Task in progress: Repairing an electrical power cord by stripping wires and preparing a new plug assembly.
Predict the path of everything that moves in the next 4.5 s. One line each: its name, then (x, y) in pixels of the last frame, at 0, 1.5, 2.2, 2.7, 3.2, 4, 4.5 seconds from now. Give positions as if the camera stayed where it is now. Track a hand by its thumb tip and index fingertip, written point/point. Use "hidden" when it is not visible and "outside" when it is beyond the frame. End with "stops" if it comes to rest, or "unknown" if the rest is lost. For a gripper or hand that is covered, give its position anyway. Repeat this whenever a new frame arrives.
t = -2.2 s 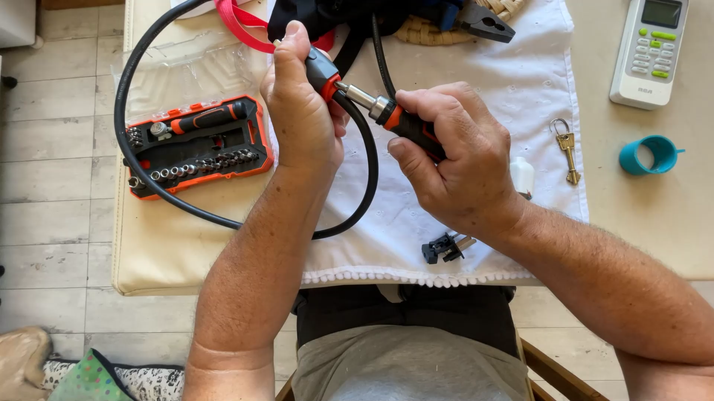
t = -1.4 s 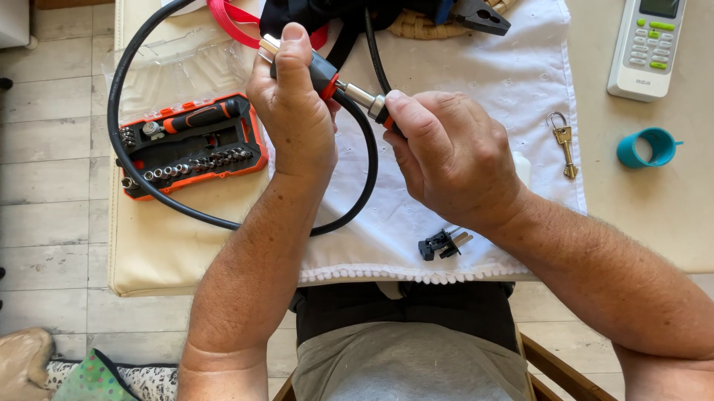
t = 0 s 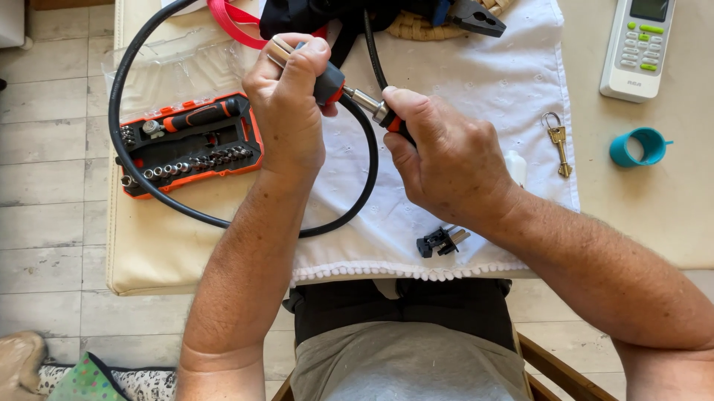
black power cord with grey and orange plug: (327, 81) (330, 105) (335, 106) (337, 106) (334, 101) (375, 85) (387, 84)
black and orange screwdriver: (397, 123) (394, 143) (402, 144) (401, 146) (399, 140) (432, 115) (446, 106)
left hand: (317, 46)/(324, 59) (324, 68)/(307, 91) (330, 71)/(317, 90) (331, 72)/(318, 90) (330, 68)/(317, 87) (354, 45)/(374, 53) (376, 74)/(393, 39)
right hand: (393, 132)/(392, 93) (393, 153)/(384, 116) (396, 156)/(374, 156) (397, 151)/(369, 141) (391, 144)/(366, 132) (398, 135)/(400, 124) (402, 137)/(422, 115)

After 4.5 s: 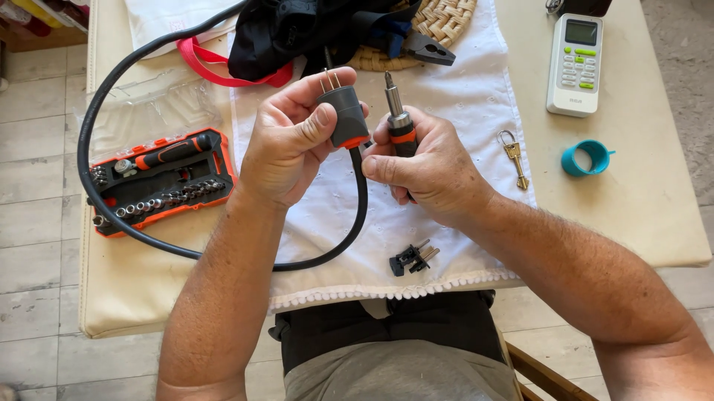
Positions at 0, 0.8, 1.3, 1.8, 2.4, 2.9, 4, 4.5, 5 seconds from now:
black power cord with grey and orange plug: (346, 117) (359, 127) (340, 117) (320, 111) (341, 121) (394, 142) (393, 149) (394, 148) (384, 148)
black and orange screwdriver: (403, 134) (445, 95) (433, 112) (425, 108) stops
left hand: (332, 110)/(349, 76) (362, 148)/(363, 85) (340, 125)/(337, 78) (311, 105)/(313, 76) (337, 130)/(337, 83) (380, 169)/(384, 116) (399, 178)/(379, 130) (413, 176)/(404, 141) (402, 155)/(379, 133)
right hand: (364, 164)/(382, 143) (436, 107)/(430, 74) (427, 128)/(423, 95) (435, 86)/(440, 74) (416, 102)/(422, 95) (378, 173)/(390, 99) (397, 168)/(405, 101) (393, 167)/(412, 117) (407, 172)/(411, 124)

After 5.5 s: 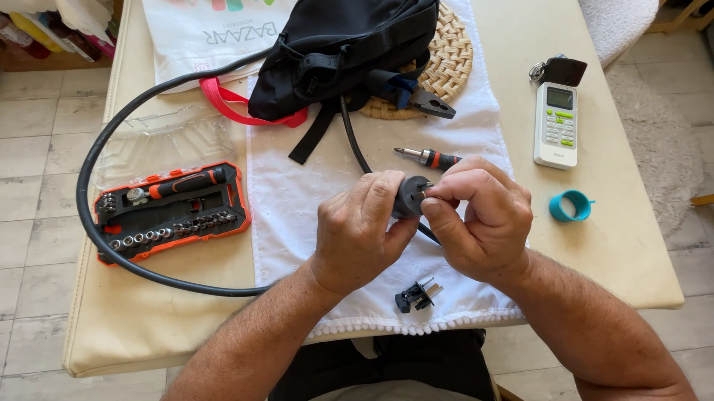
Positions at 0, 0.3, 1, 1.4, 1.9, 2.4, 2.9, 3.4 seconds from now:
black power cord with grey and orange plug: (412, 196) (408, 191) (409, 204) (398, 214) (391, 204) (373, 184) (281, 90) (229, 44)
left hand: (410, 199)/(401, 178) (423, 206)/(408, 176) (419, 219)/(427, 196) (407, 225)/(419, 216) (399, 209)/(407, 212) (398, 197)/(394, 192) (360, 118)/(339, 129) (264, 66)/(235, 69)
right hand: (429, 196)/(437, 192) (437, 200)/(434, 185) (432, 198)/(421, 178) (419, 206)/(409, 199) (437, 173)/(424, 164) (427, 171)/(424, 145) (424, 167)/(429, 148) (421, 170)/(428, 151)

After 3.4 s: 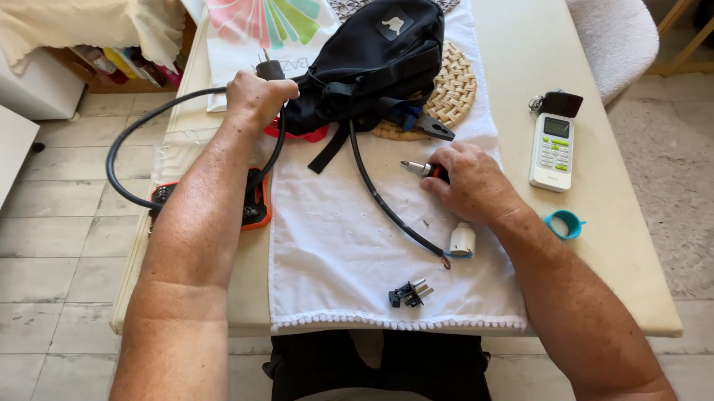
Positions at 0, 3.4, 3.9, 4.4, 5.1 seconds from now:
black power cord with grey and orange plug: (270, 72) (263, 179) (185, 102) (282, 114) (281, 115)
right hand: (423, 182)/(432, 167) (446, 273)/(442, 270) (458, 278)/(467, 272) (474, 224)/(463, 223) (448, 196)/(447, 198)

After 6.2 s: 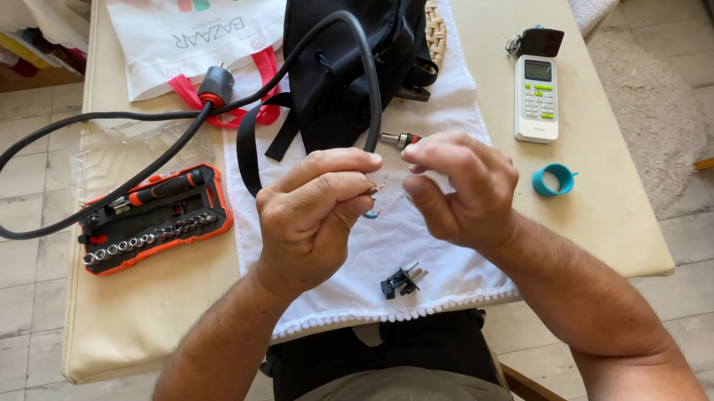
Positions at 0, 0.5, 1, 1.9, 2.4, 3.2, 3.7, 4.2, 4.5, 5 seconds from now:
left hand: (367, 192)/(375, 191) (381, 192)/(386, 197) (381, 185)/(380, 201) (381, 183)/(377, 194) (372, 178)/(368, 188) (370, 177)/(375, 195) (371, 175)/(368, 191) (371, 175)/(376, 188) (368, 170)/(368, 182) (374, 174)/(374, 185)
right hand: (411, 176)/(413, 153) (392, 195)/(389, 188) (393, 191)/(397, 203) (391, 186)/(393, 185) (395, 180)/(396, 158) (388, 182)/(396, 195) (387, 176)/(387, 171) (391, 184)/(395, 190) (403, 174)/(391, 158) (382, 175)/(391, 178)

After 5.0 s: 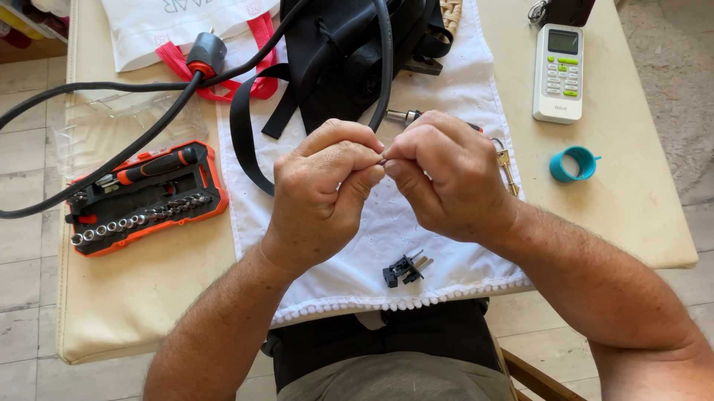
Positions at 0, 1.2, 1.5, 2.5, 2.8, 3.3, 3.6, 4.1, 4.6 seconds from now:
left hand: (380, 158)/(380, 169) (371, 163)/(351, 165) (370, 166)/(371, 180) (362, 145)/(365, 178) (368, 149)/(370, 186) (365, 149)/(362, 185) (358, 146)/(364, 174) (363, 148)/(368, 181) (365, 147)/(368, 182)
right hand: (389, 159)/(398, 161) (369, 185)/(384, 182) (367, 184)/(389, 184) (385, 178)/(395, 167) (393, 177)/(395, 173) (401, 171)/(397, 180) (386, 178)/(398, 159) (394, 174)/(389, 172) (392, 167)/(401, 171)

